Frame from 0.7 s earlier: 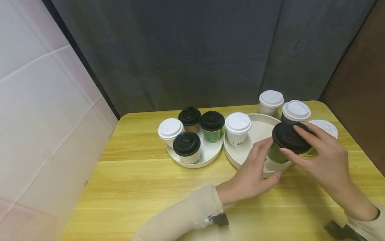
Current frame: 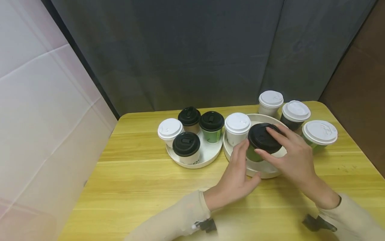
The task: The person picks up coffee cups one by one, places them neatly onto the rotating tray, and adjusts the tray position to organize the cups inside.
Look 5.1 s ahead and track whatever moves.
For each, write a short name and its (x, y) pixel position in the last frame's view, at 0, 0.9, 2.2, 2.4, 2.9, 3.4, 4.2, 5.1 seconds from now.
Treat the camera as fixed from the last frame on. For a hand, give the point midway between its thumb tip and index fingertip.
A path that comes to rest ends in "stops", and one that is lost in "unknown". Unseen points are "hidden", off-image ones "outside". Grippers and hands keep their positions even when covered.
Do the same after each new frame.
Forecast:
green cup with black lid: (263, 142) (251, 149) (249, 151) (249, 151) (249, 151) (249, 151) (249, 151) (241, 145)
left hand: (245, 156) (234, 160) (230, 163) (229, 164) (223, 174) (255, 192) unknown
right hand: (252, 139) (242, 148) (238, 151) (238, 150) (252, 150) (274, 159) (278, 164) (270, 170)

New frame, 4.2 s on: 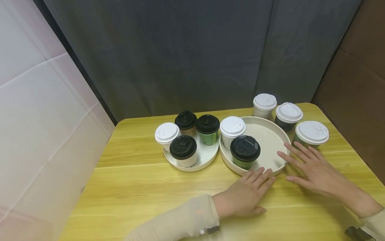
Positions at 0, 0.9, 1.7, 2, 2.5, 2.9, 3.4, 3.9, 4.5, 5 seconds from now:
green cup with black lid: (245, 153) (237, 147) (231, 138) stops
right hand: (273, 164) (265, 171) (256, 175) (254, 176) (259, 169) (282, 142) (300, 130) (298, 132) (298, 132) (301, 128)

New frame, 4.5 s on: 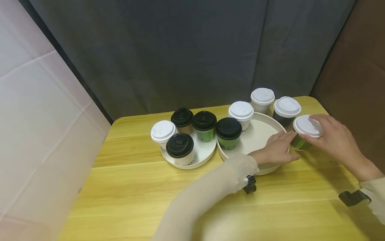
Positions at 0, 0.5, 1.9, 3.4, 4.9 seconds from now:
green cup with white lid: (306, 132) (309, 129) (283, 130) (254, 146) (249, 151)
left hand: (289, 143) (291, 142) (267, 146) (238, 163) unknown
right hand: (296, 127) (299, 124) (273, 127) (244, 144) (239, 152)

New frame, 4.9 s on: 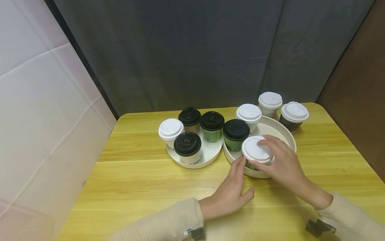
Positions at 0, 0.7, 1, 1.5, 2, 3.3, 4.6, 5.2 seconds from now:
green cup with black lid: (235, 135) (235, 135) (235, 135) (235, 135) (235, 135) (237, 125) (239, 120) (239, 120)
green cup with white lid: (257, 153) (255, 153) (255, 153) (254, 154) (254, 154) (245, 148) (239, 144) (239, 144)
right hand: (247, 153) (245, 152) (244, 151) (268, 149) (281, 159) (274, 163) (267, 166) (272, 154)

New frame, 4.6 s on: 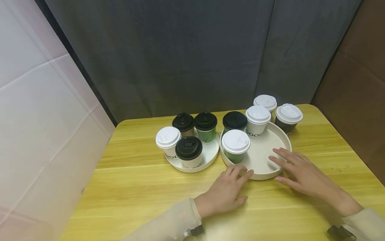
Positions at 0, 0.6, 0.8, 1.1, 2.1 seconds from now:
left hand: (241, 182) (258, 181) (266, 174) (277, 158) (276, 136)
right hand: (263, 167) (267, 156) (271, 149) (277, 133) (275, 111)

